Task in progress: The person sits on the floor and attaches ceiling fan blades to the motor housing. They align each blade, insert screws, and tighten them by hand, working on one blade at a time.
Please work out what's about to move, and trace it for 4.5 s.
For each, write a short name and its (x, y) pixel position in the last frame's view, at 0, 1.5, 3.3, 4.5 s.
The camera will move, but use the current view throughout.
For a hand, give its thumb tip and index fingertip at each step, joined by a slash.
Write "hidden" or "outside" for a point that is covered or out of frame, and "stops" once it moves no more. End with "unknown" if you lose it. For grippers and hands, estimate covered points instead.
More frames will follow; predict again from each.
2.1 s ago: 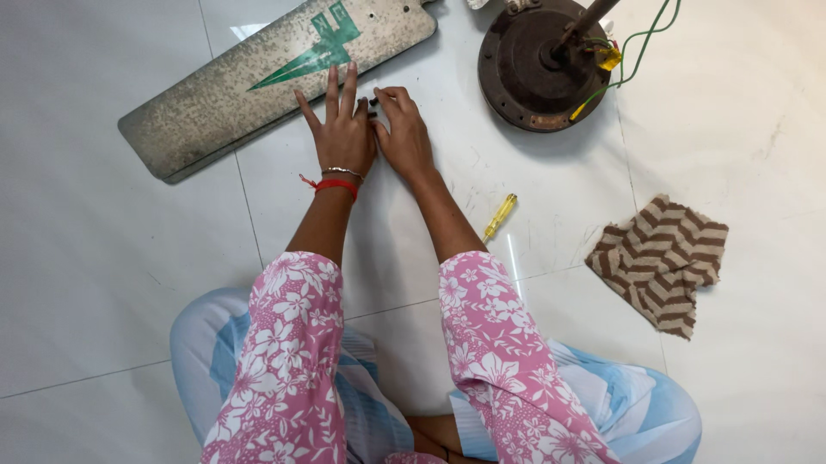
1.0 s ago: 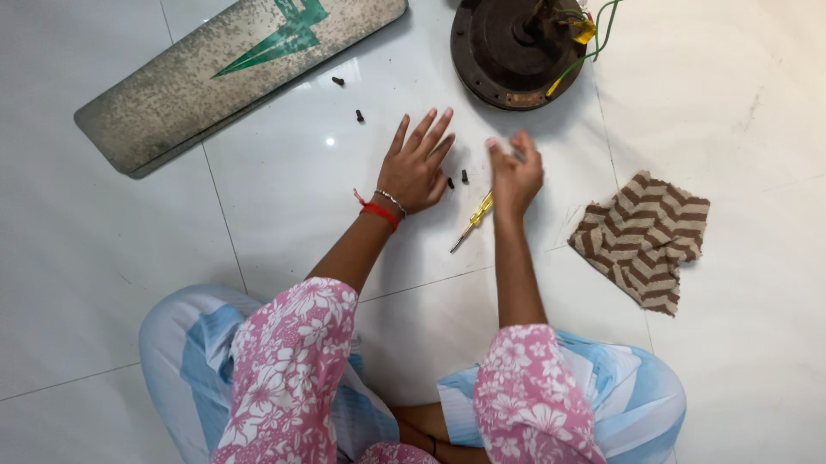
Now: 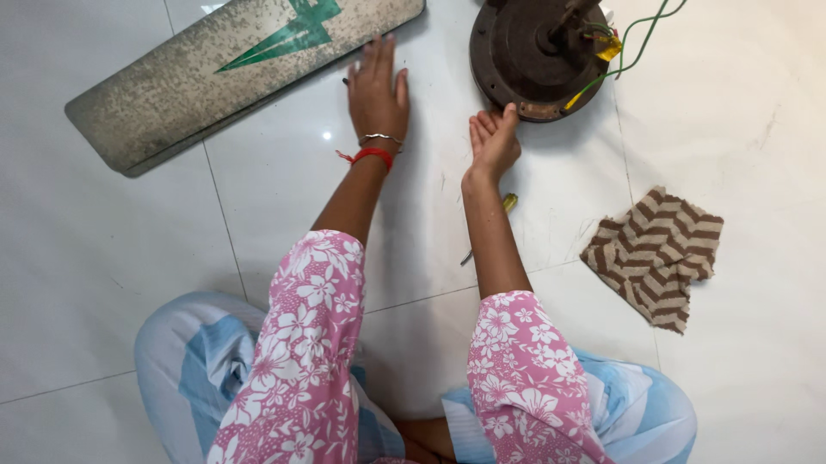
speckled grey fan blade: (240, 71) (224, 62) (287, 61) (299, 156)
dark brown fan motor housing: (538, 54) (537, 74) stops
left hand: (401, 69)/(390, 36) (322, 68)/(315, 31) (328, 21)/(332, 32) (422, 187)/(441, 106)
right hand: (513, 104)/(490, 113) (375, 42)/(354, 14) (452, 56)/(484, 44) (454, 146)/(442, 144)

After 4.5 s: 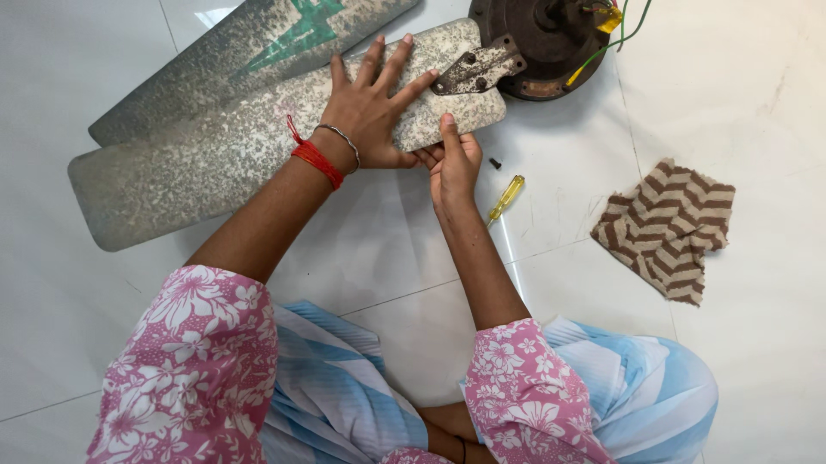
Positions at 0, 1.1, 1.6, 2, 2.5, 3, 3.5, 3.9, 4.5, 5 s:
speckled grey fan blade: (287, 139) (292, 123) (291, 134) (299, 123) (298, 117) (301, 119) (296, 121) (291, 119) (276, 144) (261, 149)
dark brown fan motor housing: (539, 39) (539, 39) (528, 19) (533, 15) (544, 17) (534, 25) stops
small black screw: (494, 162) (494, 162) (494, 162) (494, 162) (494, 162) (493, 146) (493, 56) (473, 35) (461, 39) hidden
left hand: (420, 163)/(434, 74) (399, 156)/(415, 63) (465, 27)/outside (489, 75)/outside (496, 63)/outside (502, 148)/(489, 140) (483, 104)/(487, 47) (437, 122)/(471, 51) (426, 103)/(478, 50) (422, 121)/(477, 55)
right hand: (451, 117)/(439, 116) (423, 110)/(411, 114) (557, 70)/(548, 67) (546, 69)/(537, 63) (537, 76)/(526, 75) (505, 147)/(503, 140) (508, 64)/(510, 49) (501, 38)/(493, 26) (495, 42)/(483, 30) (485, 47)/(501, 47)

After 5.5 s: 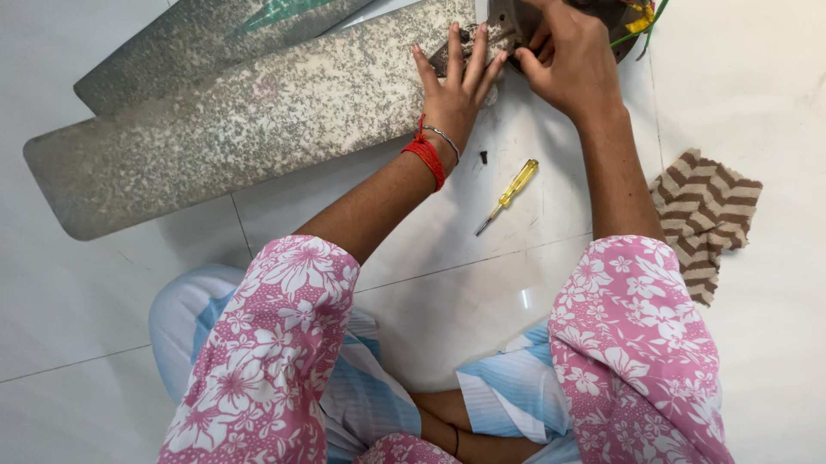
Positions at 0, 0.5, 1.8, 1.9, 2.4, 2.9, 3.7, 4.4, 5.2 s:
speckled grey fan blade: (271, 124) (263, 113) (262, 123) (263, 123) (294, 124) (264, 129) (267, 128) (282, 127) (275, 125)
left hand: (445, 103)/(506, 48) (431, 104)/(504, 50) (423, 109)/(493, 48) (424, 108)/(495, 47) (447, 107)/(498, 43) (437, 118)/(491, 44) (430, 120)/(490, 45) (439, 116)/(493, 48) (434, 113)/(490, 46)
right hand: (524, 53)/(530, 25) (517, 45)/(526, 32) (511, 36)/(515, 30) (505, 34)/(519, 34) (508, 36)/(523, 37) (503, 39)/(515, 33) (501, 37)/(521, 39) (506, 44)/(514, 34) (501, 34)/(517, 31)

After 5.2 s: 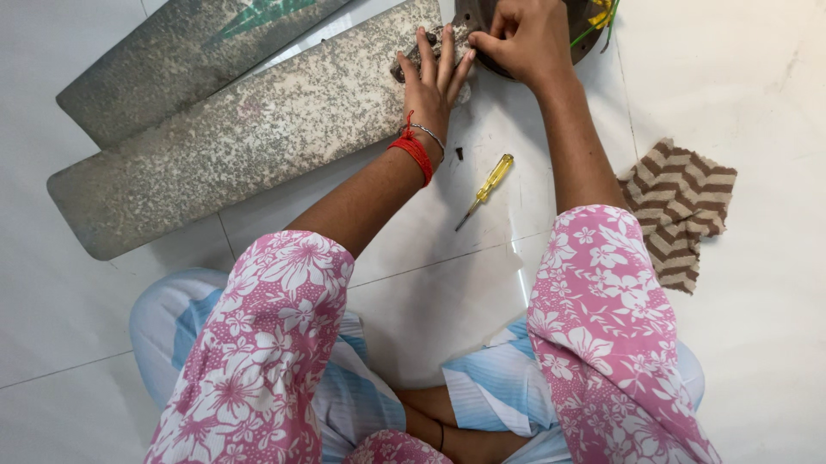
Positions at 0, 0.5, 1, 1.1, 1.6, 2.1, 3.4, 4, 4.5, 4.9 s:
speckled grey fan blade: (261, 134) (273, 129) (257, 134) (252, 135) (258, 134) (259, 136) (263, 108) (255, 117) (254, 123) (268, 123)
small black screw: (460, 153) (460, 153) (460, 153) (460, 153) (460, 153) (460, 153) (467, 27) (468, 27) hidden hidden
right hand: (481, 38)/(497, 35) (480, 43)/(489, 33) (480, 44)/(487, 36) (473, 42)/(493, 42) (475, 38)/(487, 37) (471, 33)/(493, 41) (482, 22)/(475, 12) (482, 23)/(477, 15) (477, 17)/(471, 15) (471, 21)/(469, 17)

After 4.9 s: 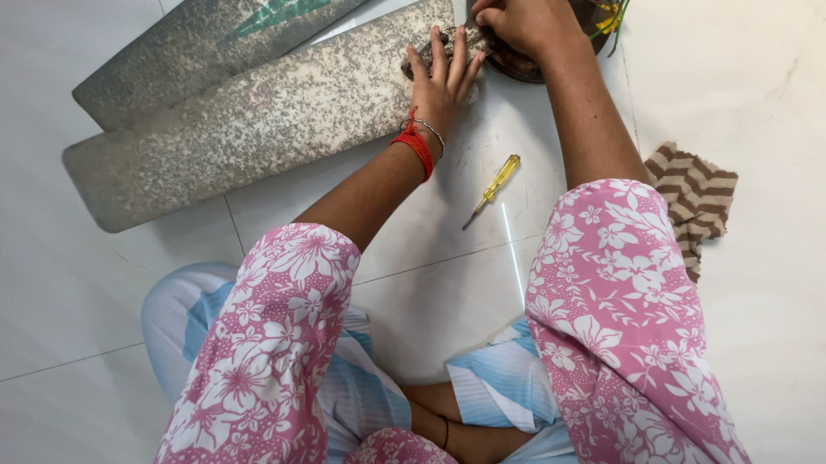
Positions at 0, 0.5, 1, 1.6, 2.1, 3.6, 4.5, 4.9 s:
speckled grey fan blade: (274, 119) (274, 119) (269, 119) (265, 122) (257, 102) (252, 104) (245, 85) (244, 83)
left hand: (429, 109)/(481, 50) (444, 100)/(484, 53) (438, 98)/(482, 55) (455, 87)/(468, 36) (459, 73)/(468, 21) (458, 68)/(468, 18) (457, 63)/(464, 14) (454, 65)/(464, 13)
right hand: (483, 15)/(481, 11) (483, 8)/(503, 15) (484, 18)/(501, 17) (484, 8)/(509, 13) (483, 8)/outside (480, 7)/(494, 8) (480, 4)/outside (479, 3)/outside

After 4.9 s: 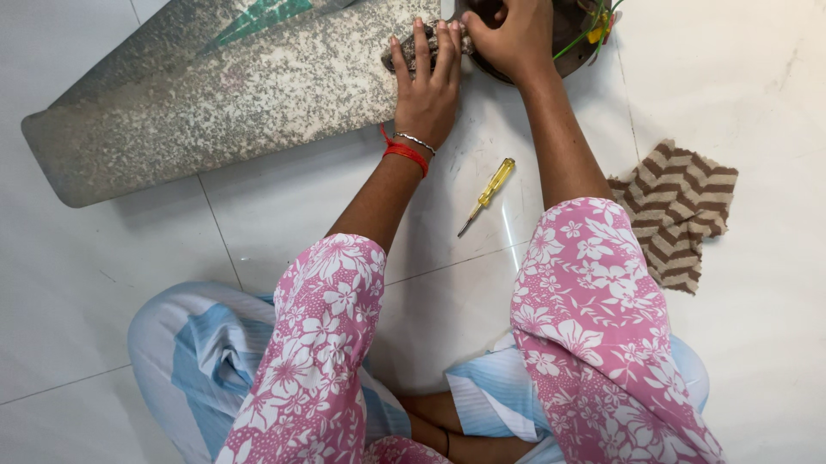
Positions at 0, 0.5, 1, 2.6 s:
left hand: (445, 73)/(452, 23) (446, 72)/(453, 22) (448, 68)/(455, 18) (421, 52)/(434, 2)
right hand: (466, 14)/(475, 5) (473, 11)/(482, 4) (472, 6)/(481, 7) (543, 70)/(556, 28)

